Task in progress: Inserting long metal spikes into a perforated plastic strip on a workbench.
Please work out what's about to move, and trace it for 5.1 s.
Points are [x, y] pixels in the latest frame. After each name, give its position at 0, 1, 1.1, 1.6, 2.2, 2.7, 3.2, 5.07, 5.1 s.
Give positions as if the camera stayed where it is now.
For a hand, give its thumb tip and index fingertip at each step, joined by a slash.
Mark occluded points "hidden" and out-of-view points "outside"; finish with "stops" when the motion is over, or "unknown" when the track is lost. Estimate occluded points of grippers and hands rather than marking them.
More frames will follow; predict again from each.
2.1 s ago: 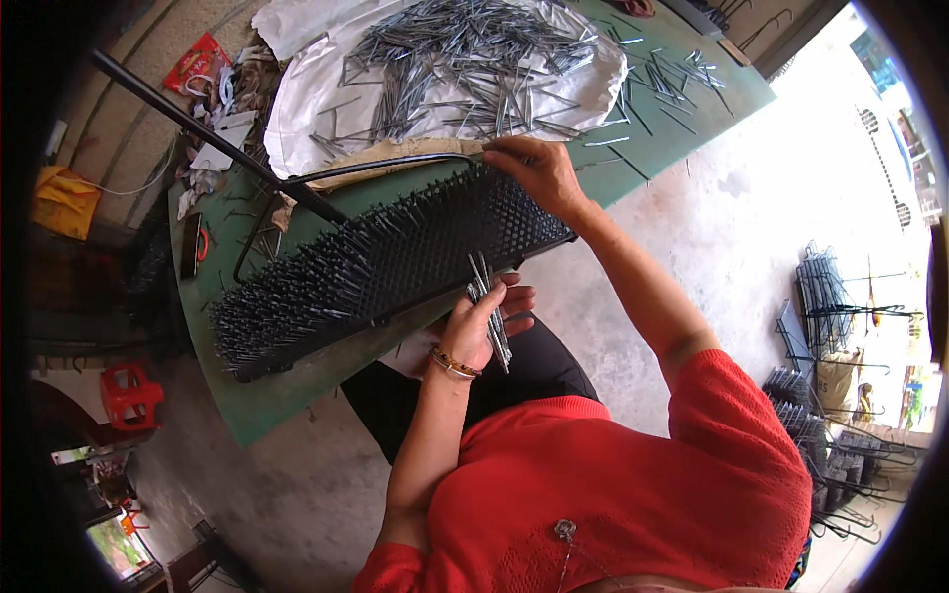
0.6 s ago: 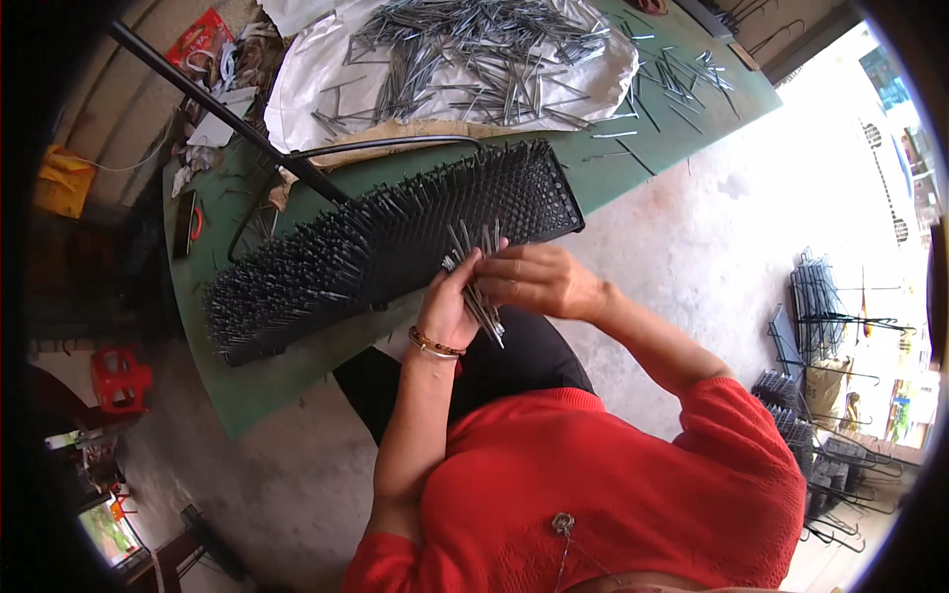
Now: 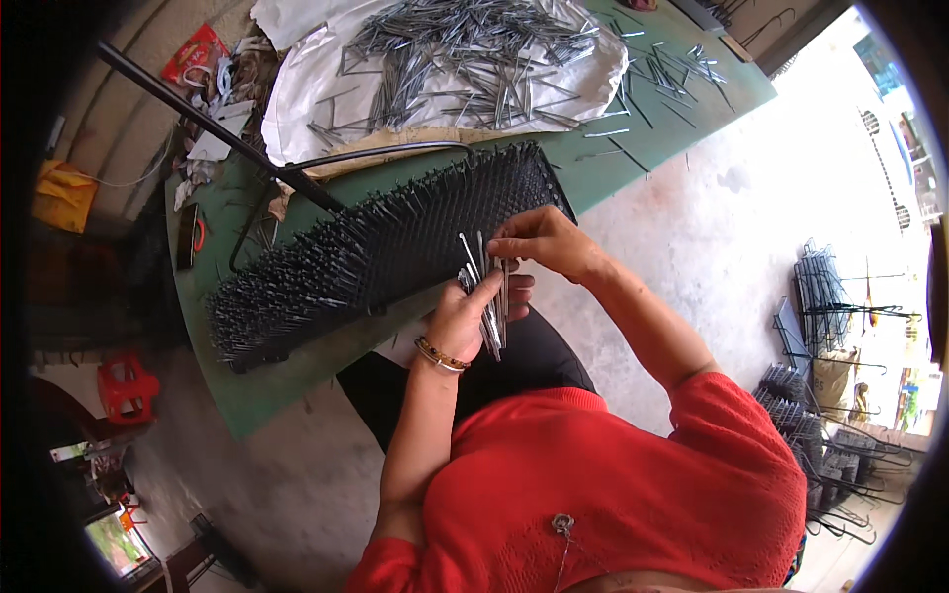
right hand: [494, 247]/[494, 252] [483, 155]/[483, 146] [480, 157]/[481, 148] [485, 169]/[470, 146] [482, 229]/[486, 240] [510, 135]/[512, 127] [494, 149]/[491, 135] [493, 241]/[497, 249] [495, 237]/[498, 244]

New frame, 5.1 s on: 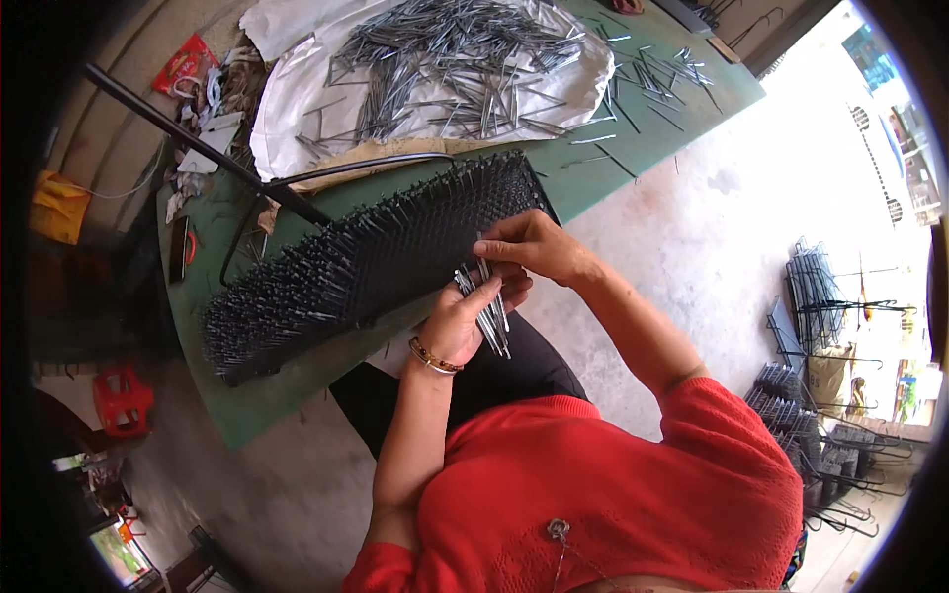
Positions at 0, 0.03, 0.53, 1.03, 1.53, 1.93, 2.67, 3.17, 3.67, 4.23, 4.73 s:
small bundle of metal spikes: [486, 308] [488, 307] [490, 311] [491, 309] [493, 313] [459, 289] [480, 308] [510, 290] [510, 306] [507, 306] [503, 308]
left hand: [495, 276]/[511, 261] [496, 277]/[513, 263] [494, 282]/[512, 271] [496, 290]/[512, 273] [495, 292]/[509, 274] [450, 252]/[466, 230] [478, 266]/[500, 256] [515, 257]/[533, 260] [521, 275]/[534, 269] [515, 276]/[528, 267] [511, 277]/[524, 269]
right hand: [482, 250]/[487, 258] [484, 246]/[488, 253] [517, 142]/[517, 133] [513, 148]/[513, 138] [506, 172]/[496, 153] [504, 295]/[478, 282] [547, 144]/[545, 140] [518, 221]/[521, 228] [540, 140]/[540, 134] [526, 156]/[528, 146] [524, 160]/[526, 146]

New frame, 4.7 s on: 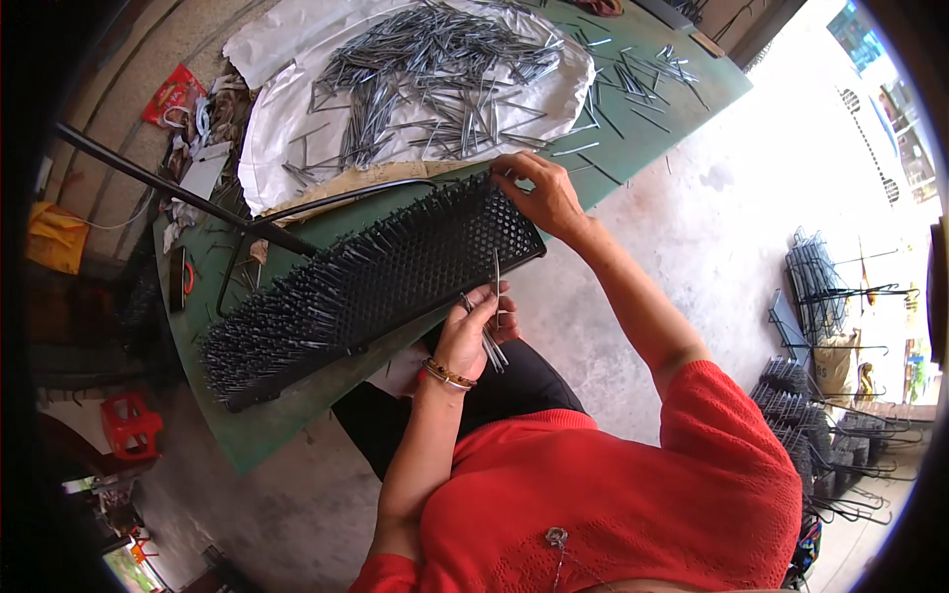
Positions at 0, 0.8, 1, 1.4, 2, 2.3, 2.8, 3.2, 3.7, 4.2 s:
small bundle of metal spikes: [488, 329] [480, 335] [491, 358] [493, 360] [434, 345] [417, 337] [420, 312] hidden hidden hidden
left hand: [494, 298]/[507, 289] [485, 296]/[501, 289] [499, 321]/[508, 324] [493, 335]/[510, 325] [435, 329]/[454, 313] [417, 330]/[438, 308] [429, 329]/[446, 311] [430, 326]/[436, 303] stops
right hand: [499, 181]/[500, 165] [488, 227]/[483, 215] [512, 161]/[512, 144] [499, 163]/[500, 148] [389, 222]/[382, 208] [388, 237]/[380, 222] [410, 288]/[410, 286] [421, 194]/[423, 185] [409, 228]/[408, 211] [409, 217]/[404, 203]

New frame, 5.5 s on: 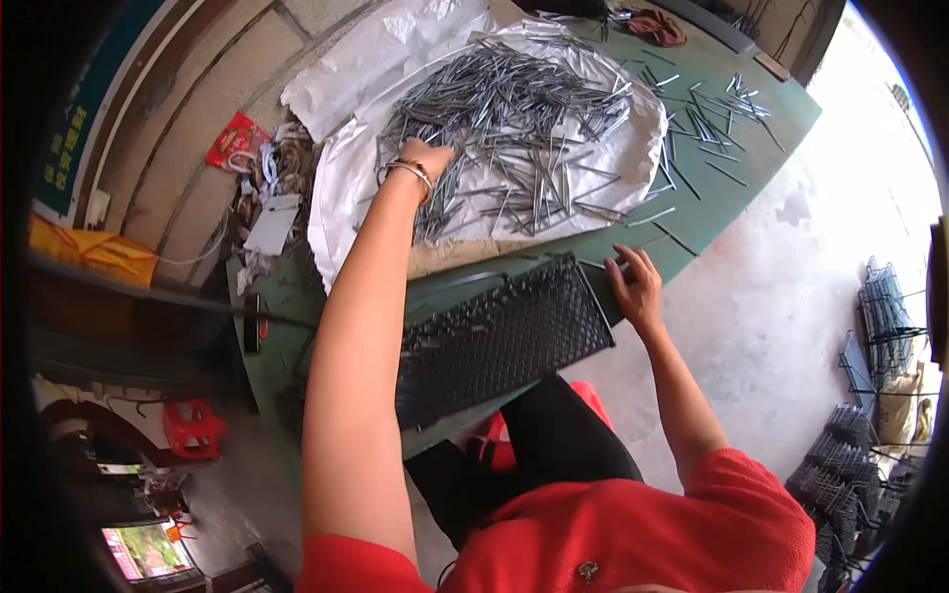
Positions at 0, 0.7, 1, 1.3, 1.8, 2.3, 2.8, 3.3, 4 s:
large bundle of metal spikes: hidden hidden hidden hidden hidden hidden hidden [484, 112] [507, 145]
left hand: [451, 154]/[441, 158] [491, 103]/[439, 100] [511, 106]/[474, 105] [505, 105]/[471, 101] [499, 129]/[488, 119] [530, 184]/[498, 136] [530, 166]/[521, 157] [510, 135]/[499, 137] [526, 141]/[515, 142]
right hand: [612, 264]/[619, 248] [618, 280]/[625, 268] [623, 279]/[627, 268] [620, 278]/[624, 266] [620, 275]/[623, 265] stops

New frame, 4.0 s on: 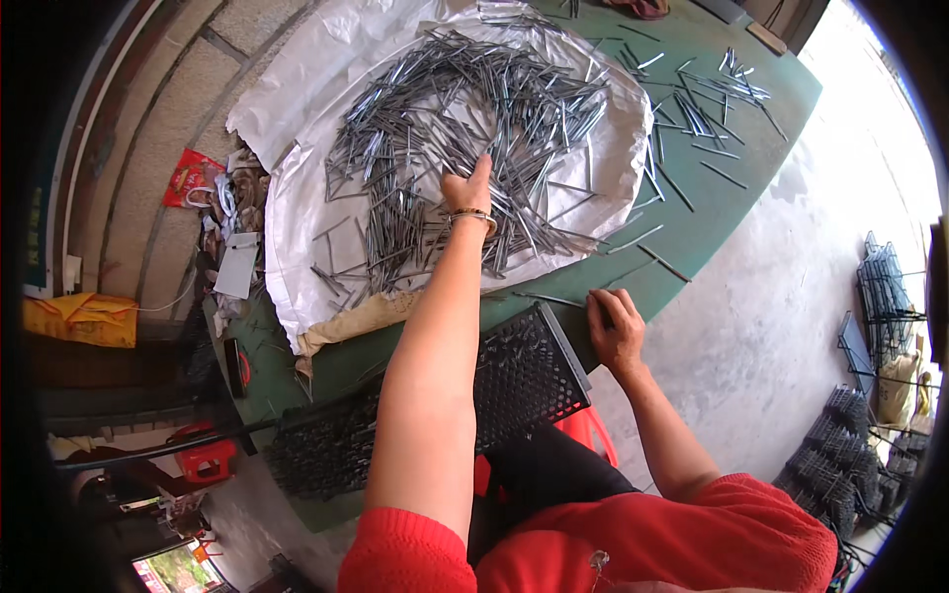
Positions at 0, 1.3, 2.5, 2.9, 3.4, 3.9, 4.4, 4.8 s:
large bundle of metal spikes: [464, 160] [445, 452] [446, 493] [447, 490] stops
left hand: [484, 154]/[473, 155] [472, 461]/[468, 439] [463, 493]/[459, 470] [463, 490]/[460, 468] [466, 486]/[467, 463] stops
right hand: [592, 302]/[595, 294] [502, 445]/[482, 424] [371, 413]/[369, 399] [371, 416]/[368, 403] [375, 415]/[373, 405] [380, 414]/[376, 408] stops

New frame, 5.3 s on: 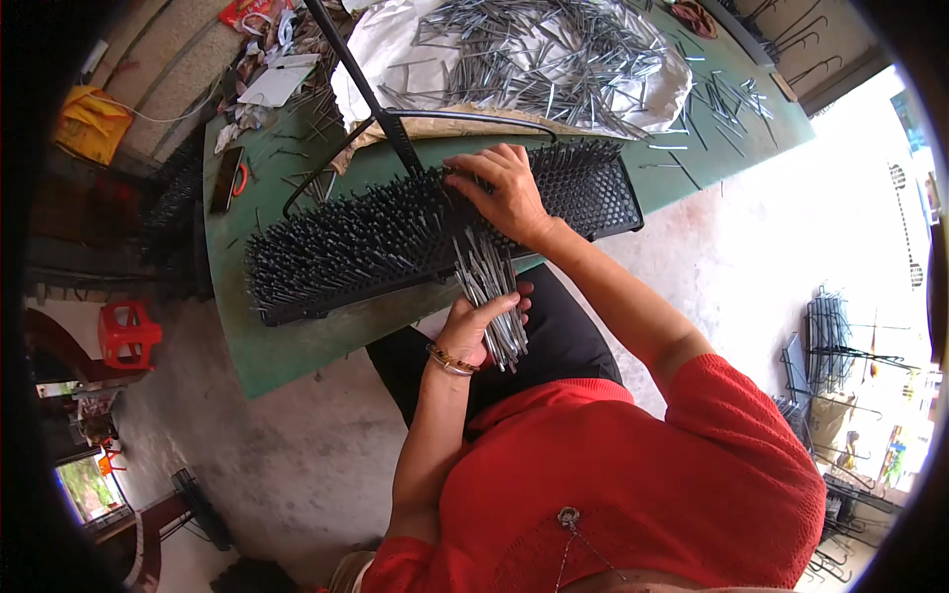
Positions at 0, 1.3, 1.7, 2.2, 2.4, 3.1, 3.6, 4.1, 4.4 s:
left hand: [513, 297]/[515, 277] [501, 294]/[497, 263] [510, 297]/[511, 271] [509, 303]/[506, 277] [507, 305]/[504, 275] [508, 307]/[507, 274] [508, 307]/[504, 275] [513, 303]/[512, 274] [517, 306]/[515, 277]
right hand: [457, 183]/[455, 165] [479, 211]/[484, 206] [503, 217]/[500, 212] [442, 188]/[439, 170] [445, 203]/[437, 187] [470, 170]/[471, 168] [447, 190]/[450, 173] [446, 203]/[437, 188] [457, 209]/[439, 196]

